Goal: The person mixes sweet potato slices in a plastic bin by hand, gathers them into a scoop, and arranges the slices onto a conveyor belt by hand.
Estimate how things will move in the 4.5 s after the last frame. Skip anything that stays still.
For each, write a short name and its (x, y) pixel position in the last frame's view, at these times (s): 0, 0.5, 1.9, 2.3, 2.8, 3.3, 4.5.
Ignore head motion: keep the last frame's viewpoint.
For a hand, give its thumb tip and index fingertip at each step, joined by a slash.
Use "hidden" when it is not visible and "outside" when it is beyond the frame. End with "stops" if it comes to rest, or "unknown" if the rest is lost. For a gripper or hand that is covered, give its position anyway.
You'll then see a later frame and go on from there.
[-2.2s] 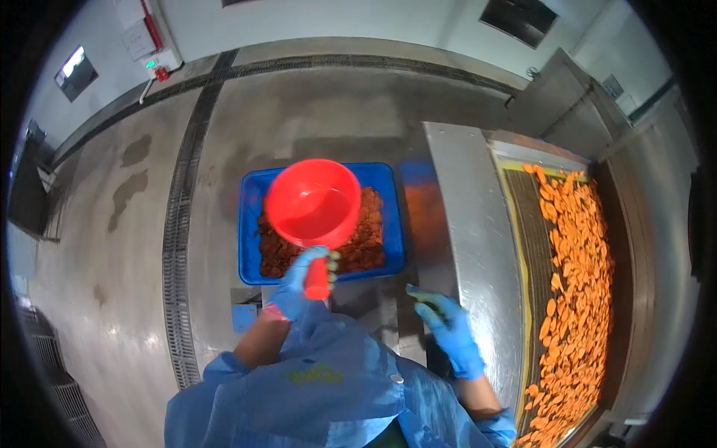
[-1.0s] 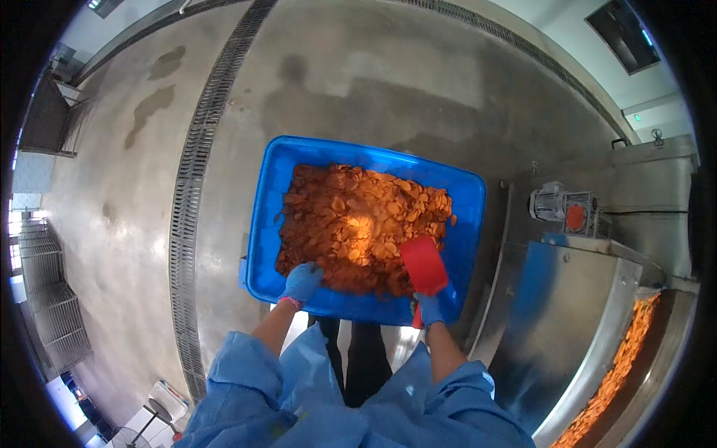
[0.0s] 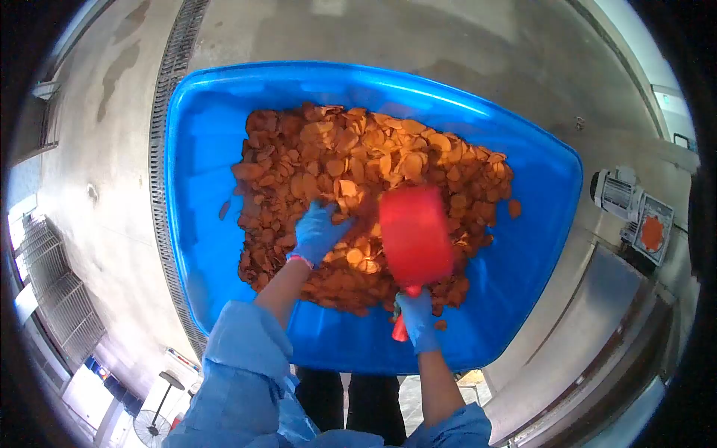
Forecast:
red plastic scoop: (414, 239) (483, 218) (476, 225) stops
heap of orange sweet potato slices: hidden hidden (338, 254) (472, 234) (471, 217) stops
left hand: (350, 222)/(333, 207) (318, 194)/(296, 178) (341, 234)/(354, 238) (461, 233)/(458, 232) (331, 175)/(320, 147) (346, 235)/(334, 208) (348, 252)/(324, 257)
right hand: (397, 295)/(402, 290) (464, 267)/(464, 261) (347, 253)/(358, 233) (511, 251)/(511, 237) (372, 176)/(383, 150) (348, 233)/(355, 226) (343, 268)/(354, 254)

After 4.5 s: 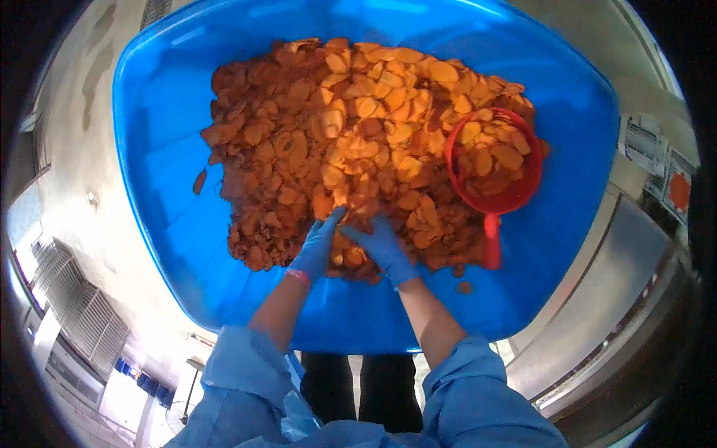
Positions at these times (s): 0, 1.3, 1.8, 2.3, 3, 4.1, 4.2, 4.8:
red plastic scoop: (494, 165) (494, 165) (494, 165) (494, 165) (494, 165) (494, 165) (494, 165) (487, 190)
heap of orange sweet potato slices: (491, 153) (491, 153) (491, 153) (491, 153) (500, 187) (501, 168) (501, 168) (493, 170)
left hand: (346, 209)/(321, 217) (286, 211)/(271, 201) (352, 246)/(330, 223) (374, 228)/(356, 233) (510, 218)/(476, 187) (291, 314)/(278, 283) (293, 323)/(288, 296) (276, 357)/(271, 329)
right hand: (343, 229)/(357, 210) (419, 203)/(438, 182) (406, 235)/(420, 216) (400, 231)/(407, 223) (529, 224)/(520, 202) (482, 229)/(502, 214) (487, 225)/(515, 213) (485, 224)/(488, 211)

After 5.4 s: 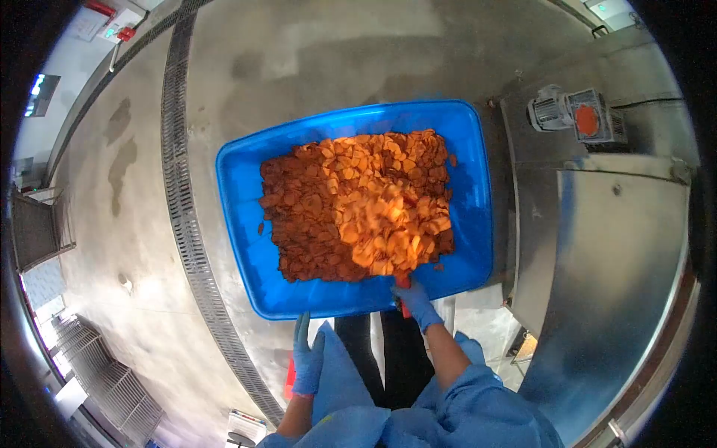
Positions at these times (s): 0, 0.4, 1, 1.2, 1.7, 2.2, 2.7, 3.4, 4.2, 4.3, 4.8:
red plastic scoop: (394, 237) (356, 279) (379, 416) outside outside hidden (622, 406) (619, 417) stops
heap of orange sweet potato slices: (391, 228) (349, 278) (367, 444) outside outside hidden (629, 417) hidden (623, 425) (623, 425) hidden
left hand: (321, 333)/(307, 315) (261, 331)/(253, 306) outside unknown
right hand: (391, 288)/(395, 282) (371, 355)/(379, 336) outside outside outside unknown

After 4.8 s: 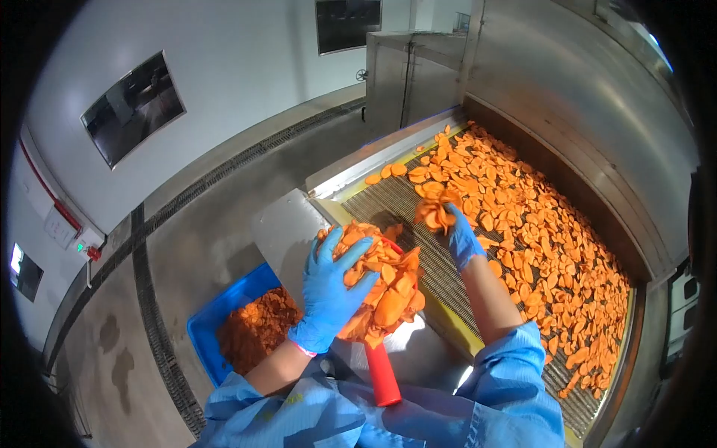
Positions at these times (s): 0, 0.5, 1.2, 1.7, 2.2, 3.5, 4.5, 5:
right hand: (446, 201)/(435, 202) (427, 160)/(432, 159) (391, 188)/(396, 185) (410, 157)/(416, 155) (390, 207)/(389, 192) (410, 232)/(400, 191) (376, 317)/(355, 297) (390, 269)/(391, 248)

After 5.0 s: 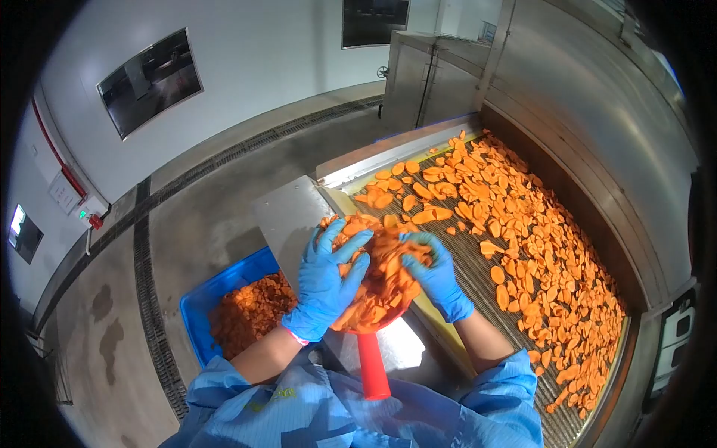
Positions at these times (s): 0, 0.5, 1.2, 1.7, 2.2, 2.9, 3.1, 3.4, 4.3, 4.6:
heap of orange sweet potato slices: (364, 272) (369, 273) (369, 275) (368, 273) (364, 273) (365, 273) (366, 272) (364, 272) (355, 274) (351, 279)
left hand: (364, 260)/(366, 236) (366, 262)/(368, 238) (364, 264)/(366, 237) (363, 263)/(365, 237) (361, 264)/(365, 238) (362, 265)/(365, 238) (361, 263)/(363, 237) (362, 265)/(364, 238) (350, 262)/(336, 221) (350, 261)/(340, 222)
right hand: (400, 260)/(403, 240) (482, 200)/(478, 198) (488, 228)/(492, 221) (442, 218)/(444, 209) (462, 212)/(460, 197) (460, 210)/(459, 198) (443, 214)/(435, 203) (453, 219)/(448, 213) (367, 287)/(360, 210) (353, 272)/(344, 239)

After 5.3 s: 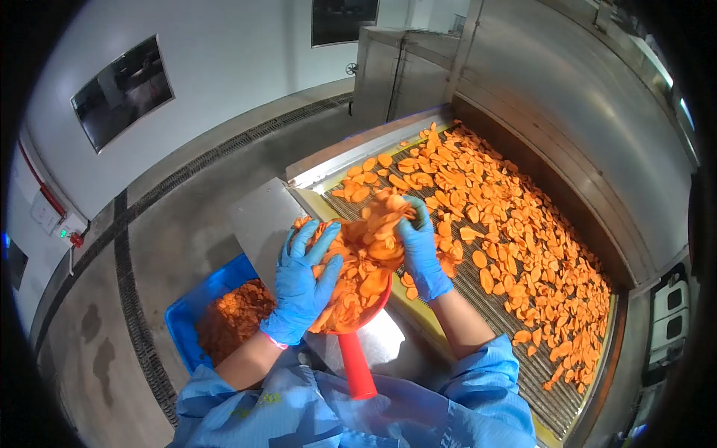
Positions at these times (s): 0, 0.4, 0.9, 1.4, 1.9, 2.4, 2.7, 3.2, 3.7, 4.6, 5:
left hand: (339, 261)/(334, 230) (338, 261)/(337, 236) (333, 260)/(329, 235) (336, 261)/(335, 240) (336, 263)/(334, 240) (336, 264)/(336, 242) (334, 264)/(331, 239) (337, 265)/(335, 243) (322, 261)/(317, 229) (331, 260)/(330, 242) (332, 261)/(332, 241)
right hand: (392, 218)/(398, 200) (498, 233)/(498, 234) (506, 229)/(509, 234) (430, 188)/(433, 201) (438, 166)/(444, 165) (405, 223)/(407, 221) (430, 182)/(436, 179) (418, 244)/(419, 235) (464, 227)/(469, 220) (488, 210)/(489, 217) (493, 213)/(494, 216)

